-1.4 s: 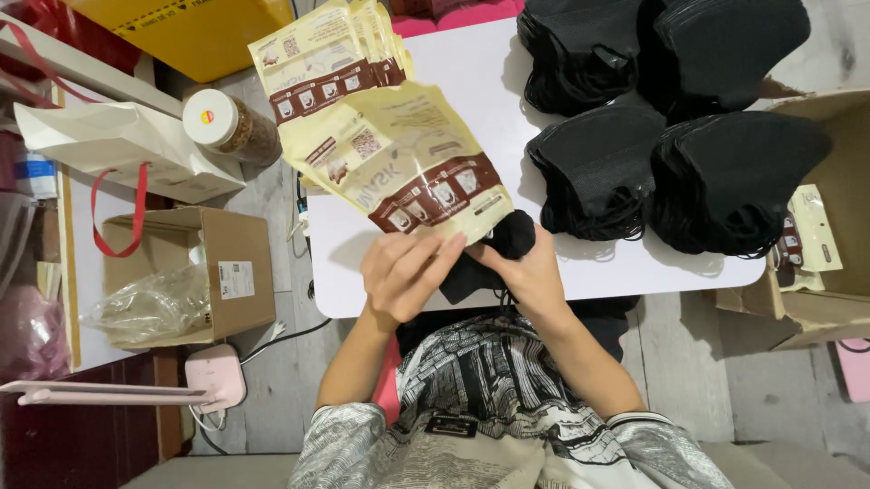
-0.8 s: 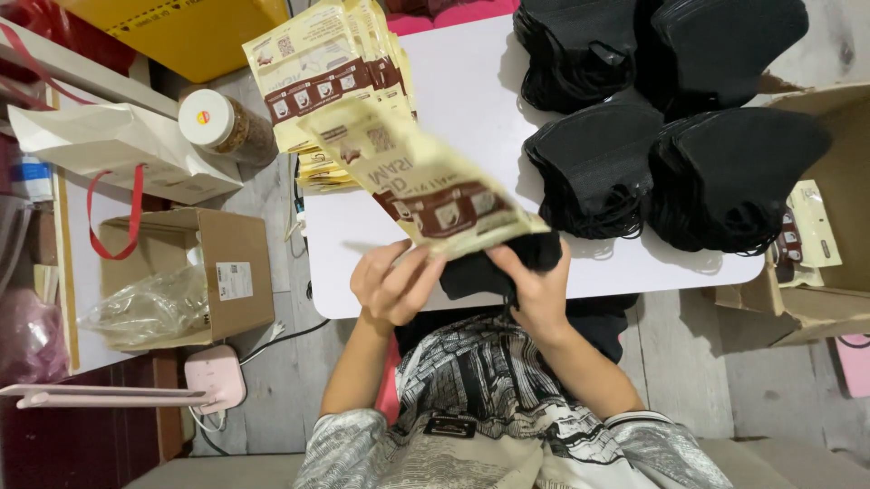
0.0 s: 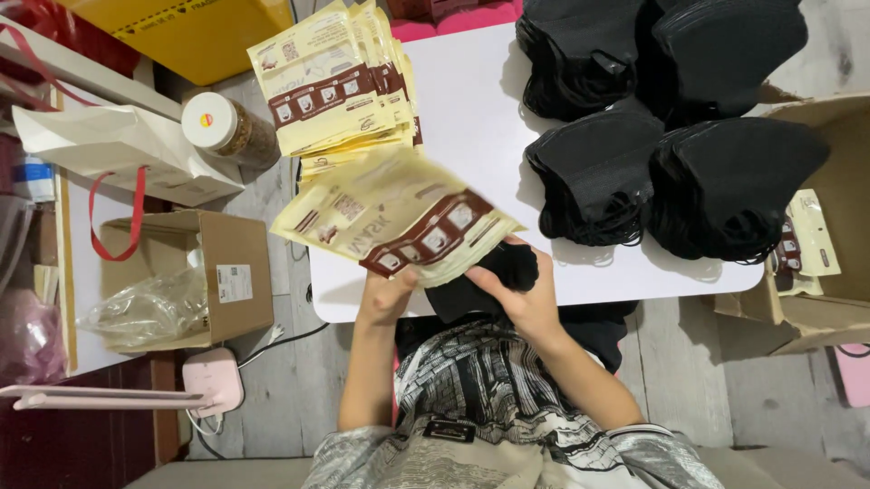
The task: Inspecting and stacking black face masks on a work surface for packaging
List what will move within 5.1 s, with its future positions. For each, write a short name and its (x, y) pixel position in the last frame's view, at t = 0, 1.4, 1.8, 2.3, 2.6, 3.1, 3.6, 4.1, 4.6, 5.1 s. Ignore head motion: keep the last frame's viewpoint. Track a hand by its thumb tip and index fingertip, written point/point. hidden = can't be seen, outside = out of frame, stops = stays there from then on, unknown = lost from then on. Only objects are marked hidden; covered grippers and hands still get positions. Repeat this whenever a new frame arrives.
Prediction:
yellow and brown mask pouch: (401, 221) (457, 205) (473, 221) (470, 231) (392, 222) (439, 253) (455, 249) (479, 228) (477, 244) (460, 243)
bundle of black masks: (484, 280) (473, 222) (475, 228) (466, 238) (382, 218) (431, 249) (458, 254) (483, 244) (495, 255) (498, 265)
left hand: (424, 271)/(415, 220) (493, 257)/(466, 211) (503, 273)/(480, 230) (494, 281)/(477, 229) (436, 263)/(437, 218) (452, 273)/(470, 258) (482, 282)/(520, 239) (497, 282)/(511, 283) (490, 273)/(491, 260) (530, 289)/(495, 263)
right hand: (469, 267)/(480, 247) (479, 248)/(482, 217) (469, 256)/(462, 218) (493, 287)/(463, 241) (521, 312)/(517, 270) (498, 294)/(493, 285) (520, 277)/(508, 274) (547, 240)/(529, 248) (537, 237)/(518, 252) (517, 245)/(495, 249)

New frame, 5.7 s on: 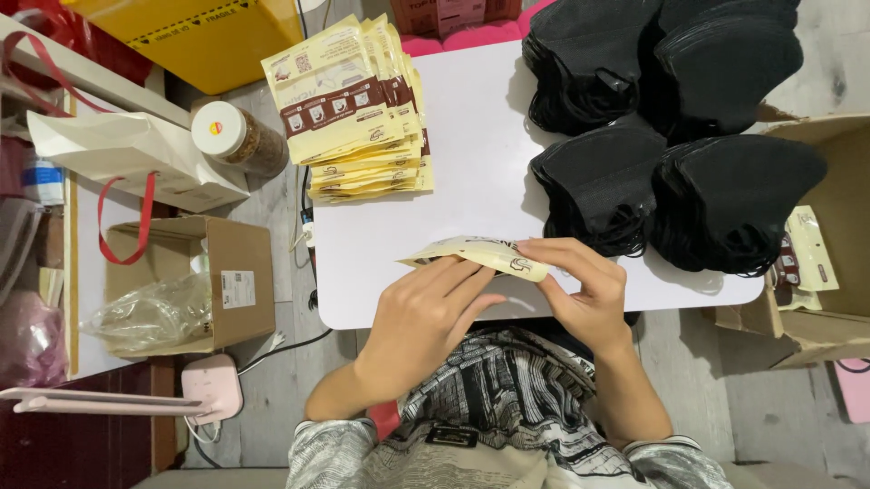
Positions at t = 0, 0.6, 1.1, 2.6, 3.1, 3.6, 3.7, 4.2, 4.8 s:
yellow and brown mask pouch: (478, 255) (490, 275) (499, 297) (641, 392) (753, 321) (808, 286) (795, 285) (806, 277) (804, 272)
left hand: (501, 296)/(495, 271) (442, 279)/(415, 243) (457, 299)/(459, 304) (513, 371)/(528, 312) (453, 272)/(480, 258) (470, 268)/(490, 263) (470, 268)/(490, 263) (485, 259)/(496, 251) (501, 206)/(510, 215)
right hand: (526, 264)/(523, 253) (557, 255)/(549, 262) (532, 289)/(530, 281) (734, 408)/(704, 400) unknown

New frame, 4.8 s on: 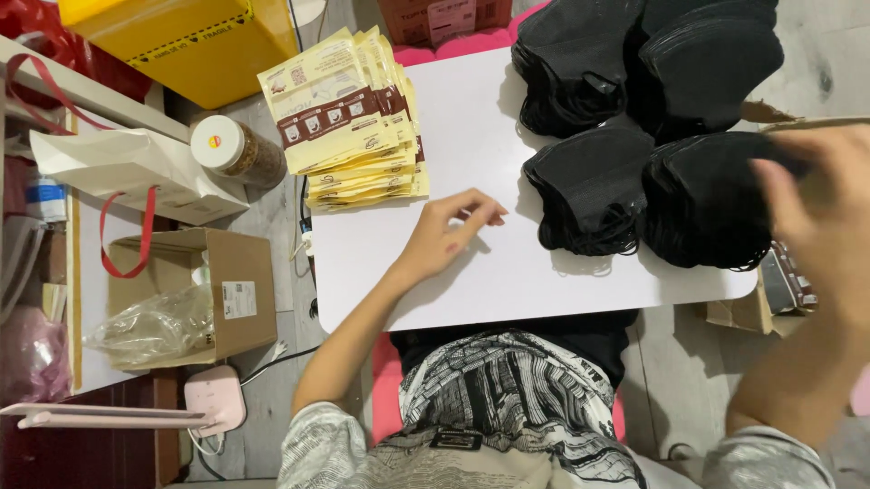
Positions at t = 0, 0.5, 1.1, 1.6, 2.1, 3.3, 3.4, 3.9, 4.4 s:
black folded face mask: (593, 173) (593, 173) (593, 173) (593, 173) (593, 173) (578, 173) (577, 171) (578, 156) (555, 165)
left hand: (493, 207)/(502, 216) (499, 154)/(489, 187) (477, 155)/(473, 188) (478, 155)/(474, 187) (480, 157)/(483, 187) (477, 158)/(488, 185) (477, 159)/(488, 185) (474, 158)/(488, 185) (463, 152)/(492, 188)
right hand: (754, 160)/(769, 142) (594, 153)/(581, 132) (596, 159)/(585, 134) (598, 161)/(585, 139) (598, 162)/(591, 146) (602, 158)/(601, 154) (600, 160)/(601, 157) (584, 125)/(597, 115) (575, 134)/(578, 126)

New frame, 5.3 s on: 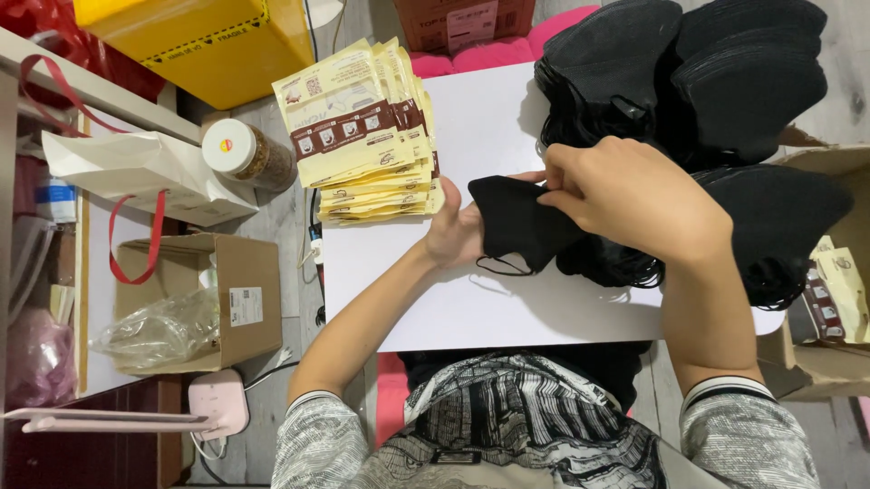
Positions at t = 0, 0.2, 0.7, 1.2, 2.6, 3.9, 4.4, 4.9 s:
black folded face mask: (523, 220) (522, 219) (514, 206) (512, 209) (502, 191) stops
left hand: (447, 178)/(539, 177) (496, 196)/(539, 177) (489, 170)/(531, 156) (505, 193)/(534, 160) (495, 173)/(519, 143) (495, 174)/(516, 140) (494, 176)/(521, 145) (492, 174)/(514, 143)
right hand: (547, 201)/(566, 193) (547, 199)/(568, 193) (555, 198)/(578, 199) (559, 197)/(575, 199) (622, 173)/(614, 153) (623, 179)/(608, 158) (627, 177)/(614, 171) (625, 170)/(620, 168)

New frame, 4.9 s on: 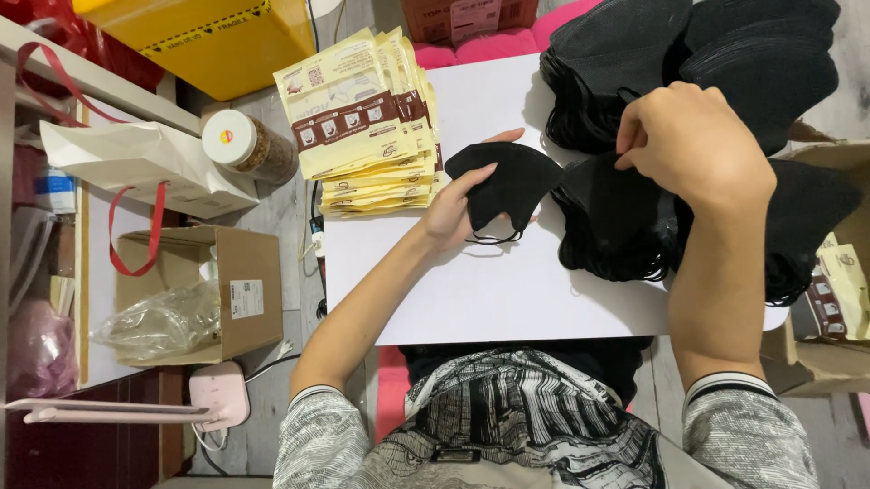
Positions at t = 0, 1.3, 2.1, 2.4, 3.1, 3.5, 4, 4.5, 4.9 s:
black folded face mask: (617, 198) (700, 112) (533, 264) (511, 253) (499, 187) stops
left hand: (497, 166)/(519, 135) (481, 148)/(515, 129) (464, 140)/(514, 128) (452, 141)/(512, 123) (410, 142)/(511, 129) (473, 157)/(515, 137) (486, 157)/(514, 135) (470, 145)/(509, 136) (481, 151)/(511, 145)
right hand: (632, 163)/(626, 161) (773, 53)/(765, 47) (520, 250)/(514, 246) (512, 228)/(526, 218) (524, 167)/(540, 168) (524, 158)/(543, 161) (526, 160)/(549, 151) (541, 171)/(558, 172) (545, 174)/(565, 184)

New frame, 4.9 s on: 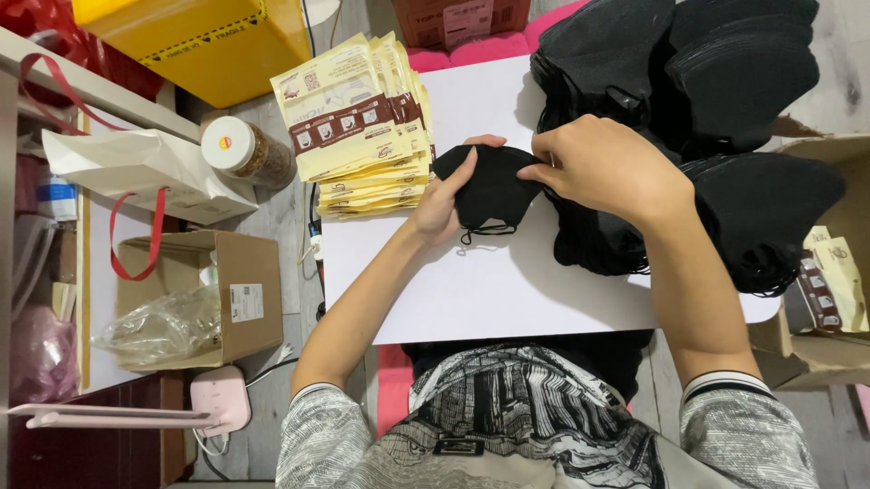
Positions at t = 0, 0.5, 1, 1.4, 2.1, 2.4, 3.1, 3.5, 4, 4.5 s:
right hand: (535, 170)/(554, 180) (534, 175)/(550, 179) (534, 170)/(541, 174) (534, 170)/(538, 174) (572, 163)/(580, 158) (593, 171)/(584, 153) (616, 168)/(594, 149) (614, 168)/(598, 151) (613, 169)/(603, 159) (611, 165)/(600, 162)

